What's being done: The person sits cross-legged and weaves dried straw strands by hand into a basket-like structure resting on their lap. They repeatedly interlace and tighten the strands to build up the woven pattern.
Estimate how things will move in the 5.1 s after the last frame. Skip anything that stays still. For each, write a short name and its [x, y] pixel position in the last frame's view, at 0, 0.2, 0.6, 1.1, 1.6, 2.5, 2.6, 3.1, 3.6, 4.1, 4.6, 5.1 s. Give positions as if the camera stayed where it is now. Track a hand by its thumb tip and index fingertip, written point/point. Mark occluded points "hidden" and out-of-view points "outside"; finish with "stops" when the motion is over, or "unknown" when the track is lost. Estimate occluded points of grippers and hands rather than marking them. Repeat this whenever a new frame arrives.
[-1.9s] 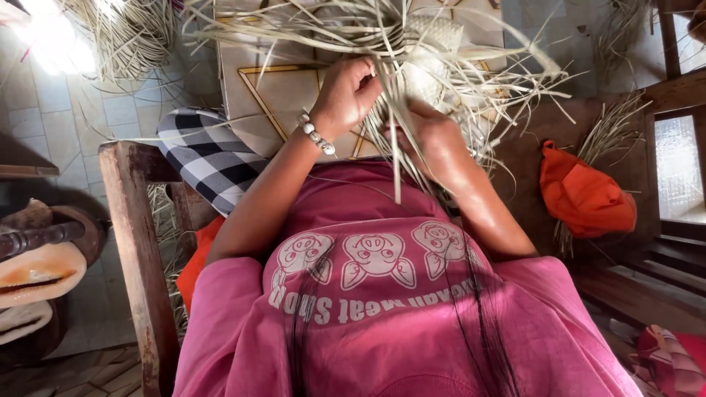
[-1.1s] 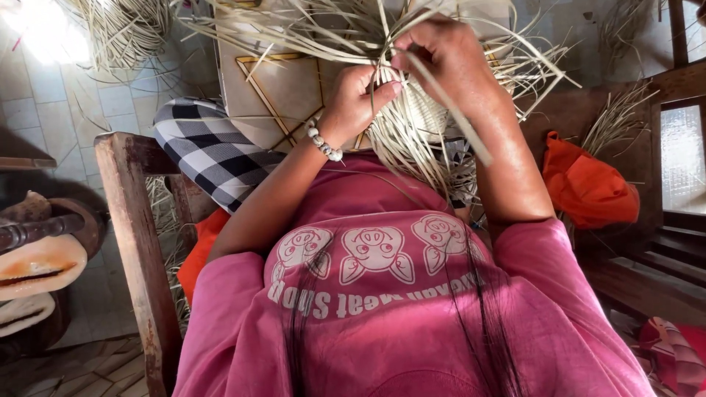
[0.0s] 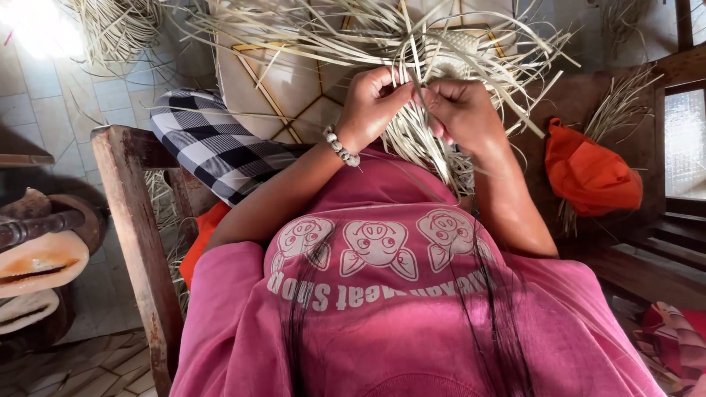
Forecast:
partly woven straw basket with loose strands: [439, 73] [437, 70] [442, 74] [445, 69] [443, 74] [444, 70] [441, 70] [449, 70] [449, 63] [438, 63] [433, 59] [424, 59]
left hand: [415, 85]/[415, 86] [410, 87]/[405, 91] [405, 99]/[409, 104] [402, 102]/[411, 101] [403, 107]/[407, 113] [404, 114]/[398, 123] [404, 114]/[402, 119] [405, 111]/[407, 121] [401, 99]/[413, 96] [381, 94]/[397, 90] [398, 87]/[396, 83] [383, 81]/[385, 84]
right hand: [422, 93]/[415, 108] [430, 83]/[421, 92] [422, 97]/[428, 115] [415, 97]/[424, 102] [420, 105]/[427, 110] [408, 106]/[404, 96] [404, 100]/[401, 96] [422, 139]/[425, 140] [433, 111]/[441, 103] [400, 102]/[410, 103] [403, 102]/[409, 96] [398, 62]/[399, 67]

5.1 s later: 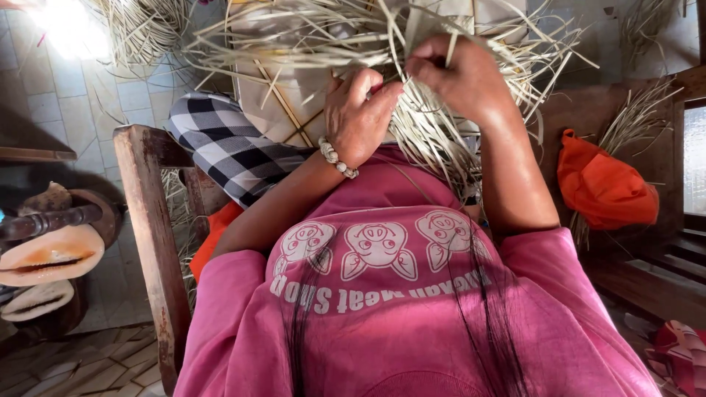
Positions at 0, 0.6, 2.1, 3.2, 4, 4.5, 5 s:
partly woven straw basket with loose strands: [435, 66] [440, 64] [440, 52] [422, 65] [427, 66] [426, 58] [430, 68]
left hand: [394, 87]/[395, 90] [399, 86]/[401, 79] [396, 76]/[399, 71] [396, 81]/[383, 87] [401, 89]/[384, 101] [391, 85]/[387, 86] [392, 83]/[383, 103]
right hand: [409, 68]/[410, 74] [414, 108]/[421, 103] [410, 87]/[417, 89] [380, 40]/[369, 54] [385, 60]/[381, 57] [413, 108]/[410, 108] [408, 69]/[404, 65]

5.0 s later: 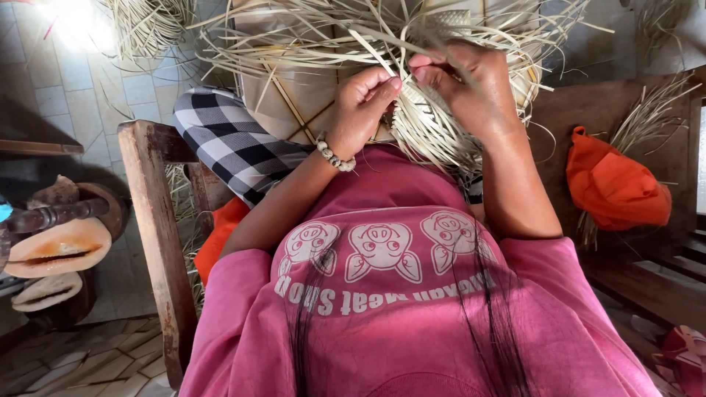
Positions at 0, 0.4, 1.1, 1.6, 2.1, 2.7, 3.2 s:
partly woven straw basket with loose strands: [439, 66] [437, 68] [432, 68] [425, 68] [419, 67] [421, 64] [441, 64]
left hand: [399, 82]/[390, 102] [400, 84]/[397, 99] [386, 62]/[387, 78] [398, 84]/[395, 63] [390, 81]/[356, 83] [392, 80]/[368, 74] [408, 96]/[409, 77]
right hand: [416, 68]/[412, 64] [415, 73]/[415, 69] [402, 150]/[407, 105] [420, 154]/[416, 107] [440, 121]/[452, 116] [439, 144]/[428, 111] [443, 103]/[437, 91]

